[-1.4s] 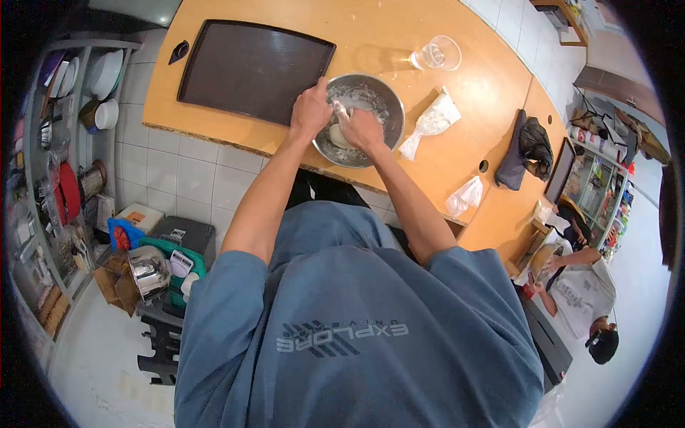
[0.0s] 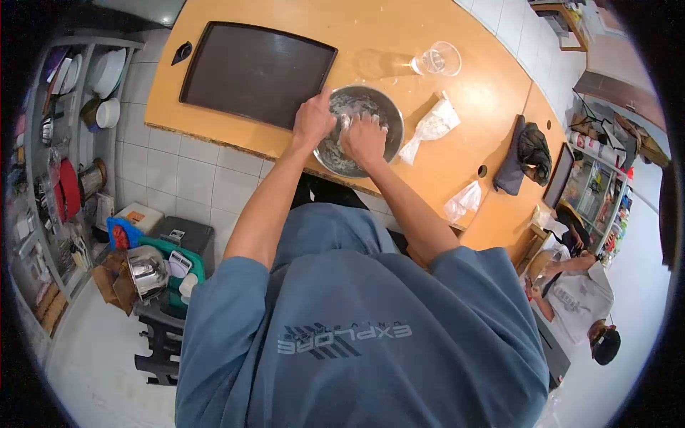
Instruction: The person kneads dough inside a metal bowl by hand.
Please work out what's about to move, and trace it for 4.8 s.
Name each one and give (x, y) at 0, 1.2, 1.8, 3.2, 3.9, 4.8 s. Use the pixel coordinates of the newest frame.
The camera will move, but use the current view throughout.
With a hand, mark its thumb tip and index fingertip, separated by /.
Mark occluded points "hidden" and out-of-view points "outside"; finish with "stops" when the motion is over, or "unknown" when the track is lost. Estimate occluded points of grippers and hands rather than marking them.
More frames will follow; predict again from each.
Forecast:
right hand: (346, 121)/(355, 122) (345, 144)/(348, 121) (346, 142)/(355, 126) (338, 110)/(345, 108) (338, 124)/(351, 130) (339, 113)/(348, 110)

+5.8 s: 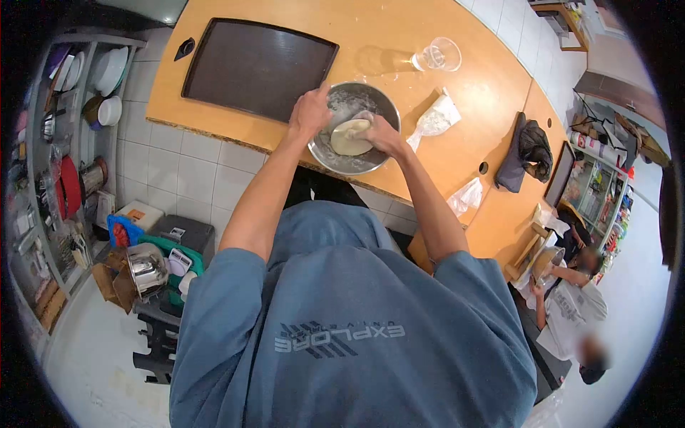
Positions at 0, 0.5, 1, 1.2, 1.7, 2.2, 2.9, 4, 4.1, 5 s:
pale dough ball: (351, 137) (346, 145) (341, 140) (341, 139) (348, 148) (337, 143) (346, 143) (353, 140) (348, 141) (345, 133)
right hand: (349, 131)/(353, 125) (345, 117)/(355, 128) (335, 121)/(345, 122) (336, 116)/(347, 120) (349, 118)/(357, 126) (339, 123)/(345, 120) (340, 118)/(346, 119) (353, 112)/(357, 125) (342, 123)/(351, 127) (337, 106)/(346, 113)

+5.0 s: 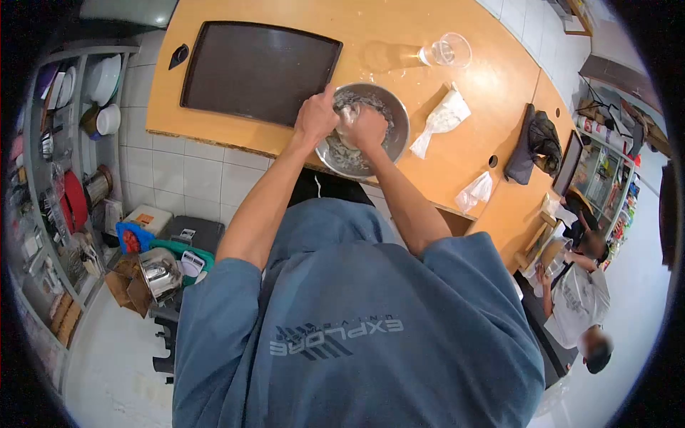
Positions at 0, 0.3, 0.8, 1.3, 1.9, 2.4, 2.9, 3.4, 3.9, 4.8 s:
pale dough ball: (354, 135) (359, 135) (360, 132) (358, 138) (363, 148) (360, 134) (365, 131) (366, 136) (354, 143) (356, 131)
left hand: (330, 106)/(330, 95) (333, 103)/(333, 93) (336, 101)/(334, 93) (336, 105)/(335, 93) (337, 105)/(338, 94) (340, 98)/(340, 89) (344, 96)/(343, 90) (345, 99)/(345, 88) (339, 98)/(339, 90) (336, 99)/(334, 87)
right hand: (344, 108)/(354, 114) (351, 118)/(358, 111) (358, 132)/(367, 118) (355, 123)/(358, 116) (356, 130)/(364, 131) (354, 120)/(363, 115) (361, 97)/(367, 105) (370, 104)/(371, 111) (355, 126)/(364, 127) (359, 137)/(363, 121)

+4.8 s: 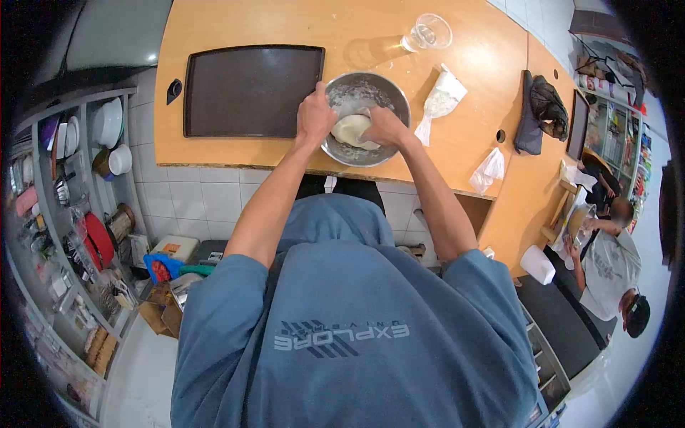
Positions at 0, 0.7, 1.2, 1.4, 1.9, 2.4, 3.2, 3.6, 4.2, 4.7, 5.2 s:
pale dough ball: (354, 131) (354, 128) (353, 117) (349, 120) (350, 120) (356, 116) (350, 126) (351, 125) (364, 113) (358, 124) (356, 125)
right hand: (358, 135)/(360, 119) (346, 111)/(353, 112) (345, 99)/(355, 99) (343, 97)/(356, 97) (346, 132)/(359, 109) (351, 109)/(359, 95) (342, 100)/(352, 104) (344, 98)/(351, 99) (364, 128)/(372, 95) (355, 119)/(365, 108) (347, 111)/(358, 110)

